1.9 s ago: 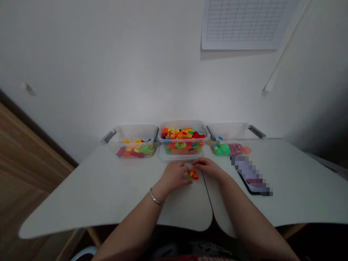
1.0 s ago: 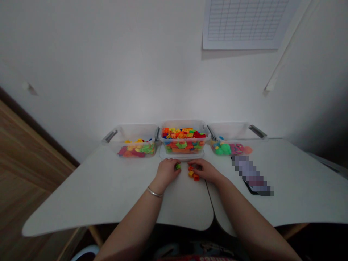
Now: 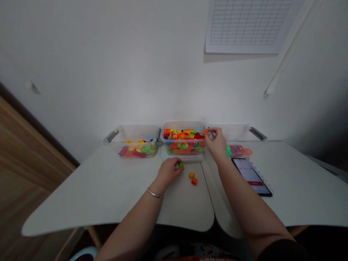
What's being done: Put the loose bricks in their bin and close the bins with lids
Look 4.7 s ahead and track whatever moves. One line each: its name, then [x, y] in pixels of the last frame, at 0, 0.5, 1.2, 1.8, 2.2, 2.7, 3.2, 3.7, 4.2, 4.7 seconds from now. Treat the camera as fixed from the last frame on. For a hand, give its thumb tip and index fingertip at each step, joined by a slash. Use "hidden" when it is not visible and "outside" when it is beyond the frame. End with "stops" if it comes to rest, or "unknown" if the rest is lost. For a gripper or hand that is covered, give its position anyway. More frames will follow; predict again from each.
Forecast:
green toy brick: [181, 165] [183, 162] [186, 165] [203, 124] [198, 128] hidden hidden hidden hidden hidden
yellow toy brick: [192, 175] [192, 175] [192, 175] [192, 175] [192, 175] [192, 175] [192, 175] [189, 173] [201, 123] hidden
left hand: [181, 168]/[181, 163] [183, 165]/[181, 160] [187, 167]/[182, 160] [186, 174]/[188, 169] [185, 175]/[189, 170] [179, 170]/[182, 165] stops
right hand: [206, 134]/[209, 130] [201, 147]/[199, 143] [188, 168]/[183, 164] [202, 127]/[203, 122] [201, 130]/[200, 126] [191, 156]/[186, 155] [190, 179]/[190, 173] [188, 175]/[186, 172] [200, 125]/[201, 120] [198, 129]/[198, 121]

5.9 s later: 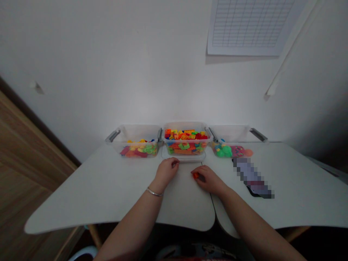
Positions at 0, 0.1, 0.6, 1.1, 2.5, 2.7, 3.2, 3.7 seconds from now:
red-orange toy brick: [196, 175] [195, 173] [203, 122] hidden hidden hidden hidden hidden
clear bin full of colorful bricks: [186, 139] [186, 139] [186, 139] [186, 139] [187, 139] [187, 139] [190, 142] [187, 159]
left hand: [177, 165]/[179, 163] [177, 164]/[179, 163] [176, 164]/[179, 163] [175, 163]/[178, 162] [176, 157]/[167, 142] [173, 155]/[168, 142] [167, 156]/[160, 145] [154, 155]/[154, 145]
right hand: [198, 179]/[191, 175] [197, 175]/[192, 171] [201, 124]/[200, 119] [197, 130]/[194, 126] [209, 136]/[204, 136] [207, 136]/[205, 136] [220, 140]/[217, 140] [224, 150]/[219, 154]

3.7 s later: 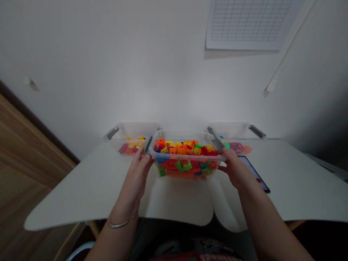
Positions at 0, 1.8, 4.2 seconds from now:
clear bin full of colorful bricks: [185, 156] [177, 166] [151, 168]
left hand: [152, 152]/[152, 142] [145, 159]/[146, 150] [118, 166]/[120, 153]
right hand: [221, 147]/[217, 151] [180, 182]/[166, 181] [202, 155]/[201, 155]

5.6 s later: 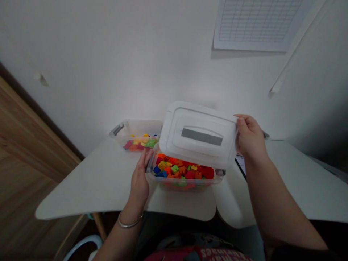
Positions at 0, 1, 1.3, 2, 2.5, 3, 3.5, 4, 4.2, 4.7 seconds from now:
clear bin full of colorful bricks: [184, 171] [194, 184] [193, 186] [193, 188] [193, 189] [192, 188] [193, 188] [184, 184] [142, 183] [132, 181]
white lid with gray handle: [199, 136] [195, 158] [194, 159] [194, 161] [194, 161] [193, 160] [192, 160] [184, 158] [156, 157] [144, 155]
white lid with gray handle: hidden hidden hidden [191, 137] [191, 137] [191, 137] [191, 137] [191, 137] [191, 137] [189, 145]
left hand: [142, 161]/[145, 149] [157, 165]/[160, 151] [157, 169]/[160, 156] [160, 166]/[159, 159] [166, 159]/[163, 147] [163, 159]/[160, 143] [163, 159]/[163, 143] [174, 157]/[172, 143] [187, 166]/[185, 153] [175, 162]/[177, 152]
right hand: [238, 117]/[233, 119] [212, 143]/[209, 143] [211, 145]/[207, 145] [214, 146]/[211, 142] [218, 162]/[220, 148] [219, 161]/[218, 145] [217, 160]/[214, 142] [205, 156]/[207, 143] [189, 152]/[190, 142] [207, 151]/[206, 150]

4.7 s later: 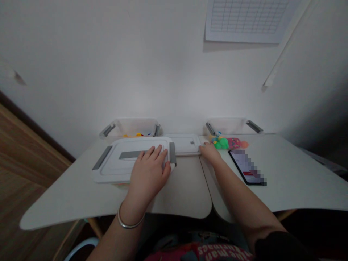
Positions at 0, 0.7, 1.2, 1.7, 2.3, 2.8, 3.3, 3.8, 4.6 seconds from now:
clear bin full of colorful bricks: [122, 186] [122, 186] [152, 181] [191, 180] [193, 154] [192, 150] [189, 143] [181, 142] [181, 142]
white lid with gray handle: [134, 157] [134, 157] [139, 155] [179, 153] [180, 135] [182, 132] [183, 127] [181, 137] [181, 137]
white lid with gray handle: [182, 144] [183, 140] [207, 128] [219, 123] [214, 125] [217, 123] [227, 121] [201, 122] [182, 122]
white lid with two gray tabs: [185, 153] [185, 151] [204, 141] [216, 135] [213, 134] [216, 132] [224, 127] [199, 127] [180, 129]
left hand: [168, 162]/[170, 152] [164, 162]/[166, 152] [141, 165]/[138, 156] [189, 175]/[183, 156] [193, 149]/[186, 137] [192, 145]/[183, 135] [189, 138]/[181, 129] [167, 136]/[158, 124] [146, 139]/[146, 135]
right hand: [202, 149]/[201, 148] [202, 143]/[202, 137] [234, 137]/[236, 128] [254, 138]/[256, 128] [249, 138]/[250, 129] [250, 138]/[252, 128] [254, 139]/[259, 131] [229, 127]/[228, 123] [200, 129]/[198, 126]

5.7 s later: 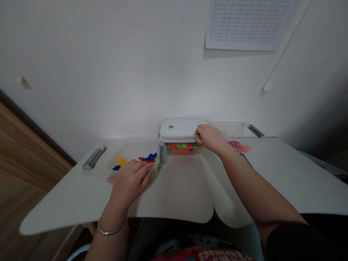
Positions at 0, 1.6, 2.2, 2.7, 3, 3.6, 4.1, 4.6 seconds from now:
clear bin partly filled with toys: [126, 159] [192, 177] [195, 193] [197, 200] [196, 201] [195, 195] stops
white lid with gray handle: [184, 128] [191, 139] [196, 159] [199, 168] [199, 169] [198, 166] [197, 166] [195, 166]
left hand: [152, 170]/[153, 165] [154, 174]/[151, 153] [161, 170]/[158, 154] [162, 180]/[164, 163] [162, 179]/[165, 166] [161, 168]/[164, 166] [167, 163]/[161, 150] [161, 164]/[160, 145]
right hand: [198, 135]/[197, 136] [218, 123]/[216, 113] [203, 137]/[199, 137] [204, 150]/[202, 151] [205, 151]/[202, 151] [214, 147]/[212, 146] [222, 161]/[219, 147] [220, 162]/[216, 143]

